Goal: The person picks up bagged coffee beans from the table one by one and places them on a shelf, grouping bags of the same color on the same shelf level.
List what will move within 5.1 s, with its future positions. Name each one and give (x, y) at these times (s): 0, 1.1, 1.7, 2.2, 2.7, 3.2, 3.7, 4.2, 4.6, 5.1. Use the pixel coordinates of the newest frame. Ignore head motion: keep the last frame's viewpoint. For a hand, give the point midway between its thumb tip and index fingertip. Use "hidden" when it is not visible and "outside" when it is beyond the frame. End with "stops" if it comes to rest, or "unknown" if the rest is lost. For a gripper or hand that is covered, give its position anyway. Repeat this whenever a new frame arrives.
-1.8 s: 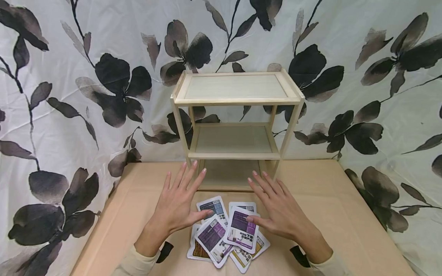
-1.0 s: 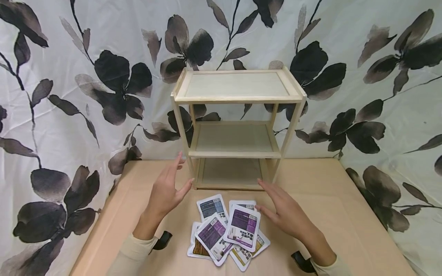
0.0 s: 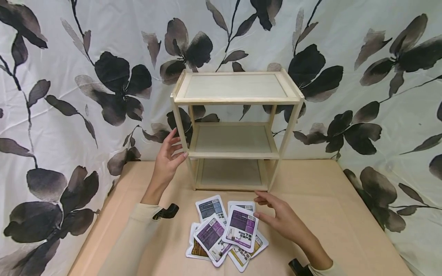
purple and white coffee bag: (241, 228) (241, 228) (241, 229) (240, 226) (238, 226) (238, 224) (240, 220) (242, 209) (244, 204) (246, 193)
right hand: (260, 203) (255, 210) (250, 219) (250, 219) (250, 217) (246, 221) (248, 216) (252, 203) (255, 198) (258, 187)

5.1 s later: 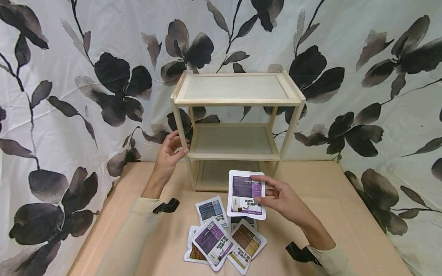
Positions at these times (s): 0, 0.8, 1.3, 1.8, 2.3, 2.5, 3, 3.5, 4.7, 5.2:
purple and white coffee bag: (247, 195) (249, 178) (251, 167) (255, 151) (262, 128) (265, 119) (270, 97) (272, 78) (263, 79) (263, 83)
right hand: (259, 189) (263, 174) (268, 162) (272, 147) (280, 123) (283, 113) (288, 91) (289, 74) (280, 71) (289, 70)

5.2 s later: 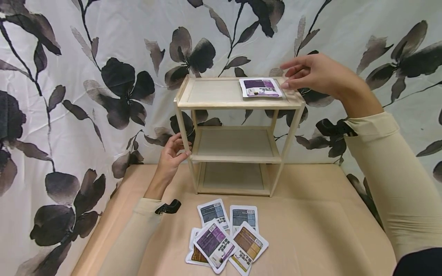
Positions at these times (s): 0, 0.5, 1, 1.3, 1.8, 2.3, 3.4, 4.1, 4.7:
right hand: (288, 75) (293, 87) (292, 102) (288, 116) (278, 142) (264, 166) (241, 198) (232, 212) (227, 224)

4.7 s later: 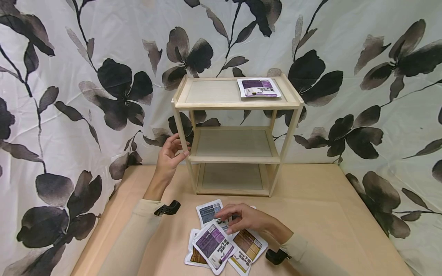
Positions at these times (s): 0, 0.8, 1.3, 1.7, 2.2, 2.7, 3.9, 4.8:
purple and white coffee bag: (213, 247) (214, 248) (215, 251) (218, 240) (219, 239) (222, 237) (224, 221) (228, 209)
right hand: (226, 224) (224, 234) (221, 236) (221, 228) (223, 230) (228, 230) (234, 214) (239, 203)

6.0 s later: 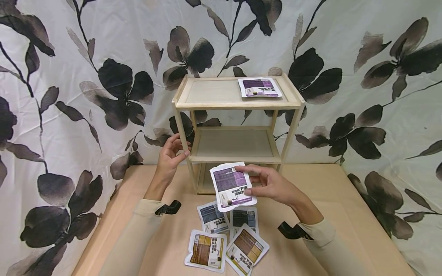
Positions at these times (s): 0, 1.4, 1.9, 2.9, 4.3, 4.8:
purple and white coffee bag: (233, 186) (237, 159) (237, 151) (231, 128) (226, 94) (220, 86)
right hand: (246, 181) (253, 155) (254, 145) (249, 122) (242, 90) (237, 82)

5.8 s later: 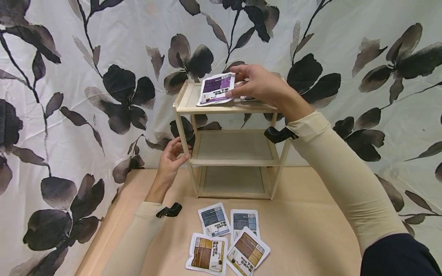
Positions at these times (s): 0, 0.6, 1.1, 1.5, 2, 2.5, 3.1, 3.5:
right hand: (234, 81) (235, 81) (242, 85) (244, 96) (242, 115) (240, 135) (233, 157) (228, 170)

